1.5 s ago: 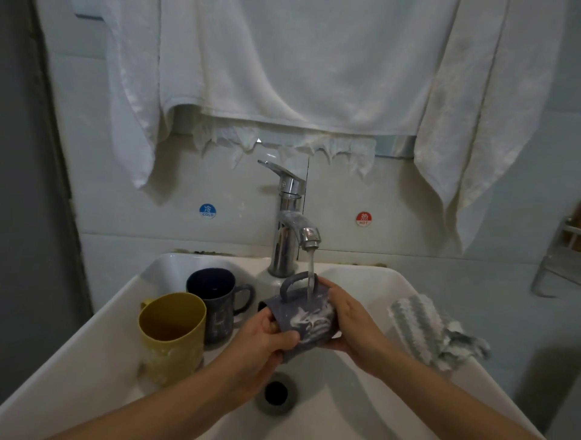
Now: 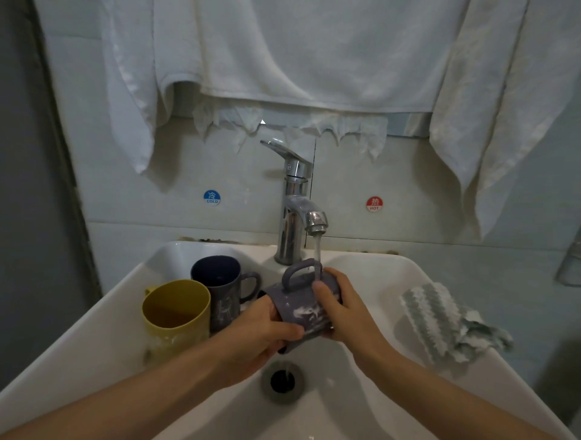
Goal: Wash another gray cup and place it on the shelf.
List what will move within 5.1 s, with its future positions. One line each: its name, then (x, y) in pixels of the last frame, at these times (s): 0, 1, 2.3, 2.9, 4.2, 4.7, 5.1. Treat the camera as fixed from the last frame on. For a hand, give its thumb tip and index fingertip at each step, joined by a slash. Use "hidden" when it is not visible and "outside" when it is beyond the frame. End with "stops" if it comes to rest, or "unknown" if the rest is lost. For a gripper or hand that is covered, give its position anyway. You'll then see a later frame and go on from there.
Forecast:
left hand: (306, 334)/(312, 292) (300, 330)/(305, 298) (296, 312)/(306, 295) (307, 327)/(312, 294) (319, 323)/(321, 298) (318, 314)/(317, 287) (313, 318)/(319, 289)
right hand: (306, 281)/(317, 264) (308, 290)/(314, 266) (320, 280)/(309, 281) (314, 281)/(317, 276) (305, 358)/(307, 284) (305, 333)/(312, 287) (306, 336)/(299, 294)

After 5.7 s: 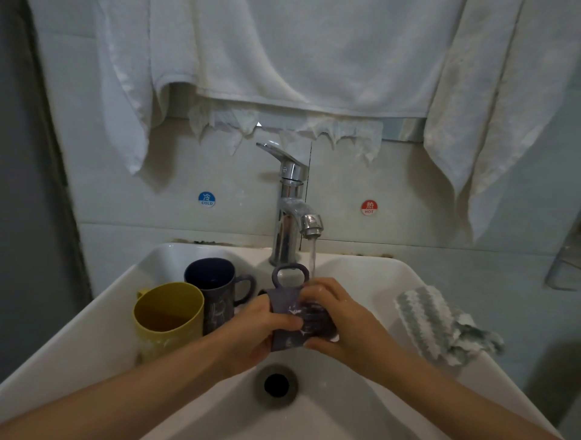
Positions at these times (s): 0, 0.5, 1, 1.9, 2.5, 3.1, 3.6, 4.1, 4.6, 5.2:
left hand: (306, 322)/(315, 298) (307, 324)/(314, 297) (305, 316)/(310, 287) (304, 316)/(313, 292) (314, 329)/(320, 299) (307, 320)/(315, 287) (309, 318)/(312, 285) (310, 323)/(320, 295) (313, 322)/(323, 296) (312, 303)/(318, 287)
right hand: (297, 341)/(296, 299) (299, 337)/(305, 298) (307, 323)/(317, 298) (301, 328)/(292, 299) (305, 294)/(305, 273) (314, 293)/(304, 267) (298, 302)/(304, 264) (295, 297)/(301, 269) (300, 299)/(304, 269) (307, 289)/(307, 267)

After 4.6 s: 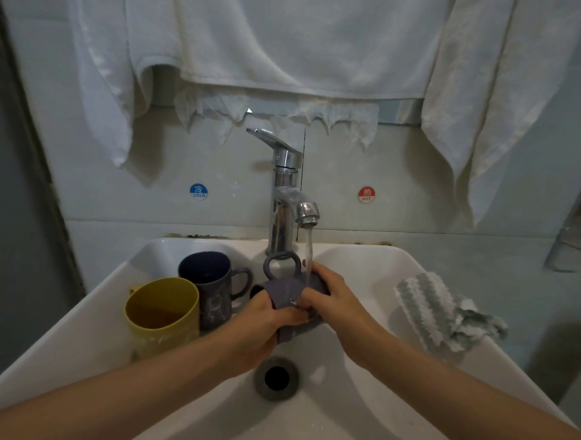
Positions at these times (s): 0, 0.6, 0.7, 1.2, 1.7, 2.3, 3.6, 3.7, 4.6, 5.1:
gray mug with handle: (293, 304) (296, 300) (298, 298) (313, 297) (315, 295) (313, 291) (313, 297) (312, 297) (308, 298) (304, 299)
left hand: (313, 313)/(321, 286) (311, 293)/(317, 277) (304, 279)/(309, 272) (302, 280)/(306, 272) (312, 298)/(317, 274) (300, 291)/(311, 272) (290, 291)/(302, 282) (295, 292)/(305, 287) (286, 290)/(292, 280) (304, 290)/(293, 256)
right hand: (298, 290)/(302, 259) (305, 280)/(304, 257) (314, 268)/(315, 255) (325, 268)/(324, 259) (332, 265)/(325, 260) (326, 261)/(331, 249) (323, 268)/(336, 252) (323, 268)/(335, 253) (321, 265)/(333, 254) (307, 287)/(307, 259)

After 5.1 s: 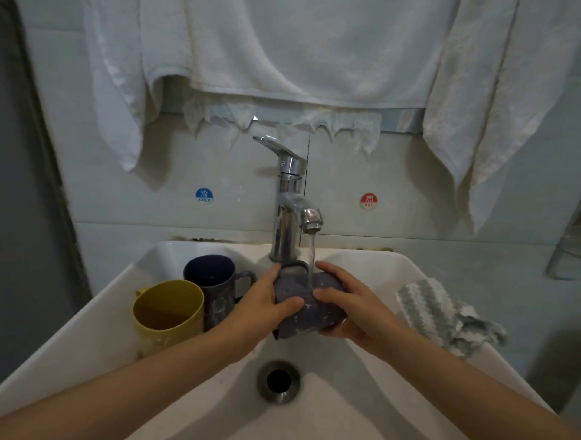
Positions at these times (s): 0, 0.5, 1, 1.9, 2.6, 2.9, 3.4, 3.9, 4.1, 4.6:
left hand: (307, 294)/(297, 261) (313, 300)/(295, 255) (312, 321)/(293, 254) (320, 322)/(283, 252) (328, 328)/(289, 254) (327, 323)/(286, 254) (308, 299)/(289, 259) (303, 294)/(299, 265) (311, 288)/(294, 260) (307, 303)/(293, 257)
right hand: (310, 292)/(310, 265) (330, 286)/(315, 266) (300, 291)/(311, 265) (321, 302)/(330, 258) (314, 300)/(331, 259) (323, 289)/(327, 257) (308, 291)/(322, 253) (323, 285)/(314, 256) (331, 264)/(319, 245) (332, 257)/(323, 238)

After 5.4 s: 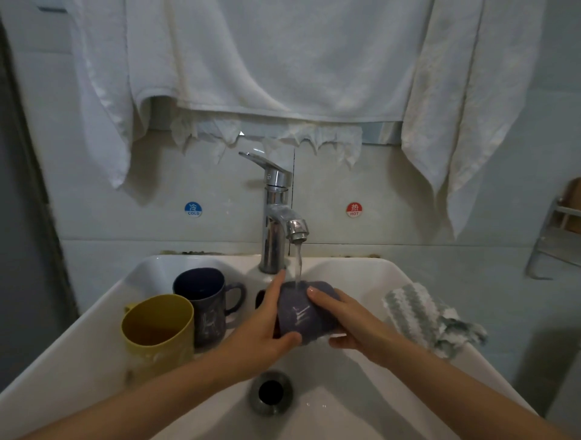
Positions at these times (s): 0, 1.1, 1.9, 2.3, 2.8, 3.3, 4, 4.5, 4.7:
gray mug with handle: (304, 311) (289, 314) (296, 319) (286, 322) (285, 321) (287, 329) (286, 321) (291, 314) (291, 318)
left hand: (305, 333)/(282, 259) (290, 325)/(270, 275) (291, 339)/(282, 289) (294, 334)/(279, 290) (288, 335)/(271, 287) (293, 343)/(280, 299) (293, 338)/(278, 292) (290, 331)/(274, 280) (288, 327)/(271, 279)
right hand: (303, 290)/(307, 291) (289, 354)/(272, 283) (275, 359)/(255, 291) (285, 359)/(264, 287) (294, 356)/(285, 281) (279, 363)/(260, 296) (278, 370)/(258, 298) (304, 333)/(303, 271) (303, 336)/(300, 287)

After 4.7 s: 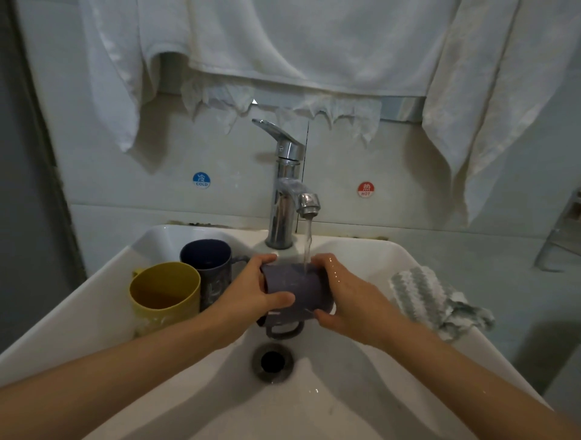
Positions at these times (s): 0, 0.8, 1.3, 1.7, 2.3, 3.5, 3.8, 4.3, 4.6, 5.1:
gray mug with handle: (297, 292) (297, 297) (293, 295) (296, 299) (296, 314) (308, 317) (309, 314) (308, 313) (309, 313) (299, 292)
left hand: (293, 300)/(278, 252) (290, 275)/(271, 253) (295, 308)/(284, 247) (295, 310)/(291, 260) (291, 323)/(290, 273) (310, 326)/(309, 272) (309, 319)/(315, 269) (307, 323)/(317, 271) (305, 317)/(312, 271) (297, 307)/(286, 269)
right hand: (308, 309)/(307, 262) (304, 321)/(297, 261) (289, 323)/(274, 256) (292, 320)/(281, 258) (295, 332)/(280, 276) (279, 292)/(284, 286) (292, 269)/(285, 271) (286, 311)/(282, 281) (295, 273)/(286, 282) (301, 270)/(313, 262)

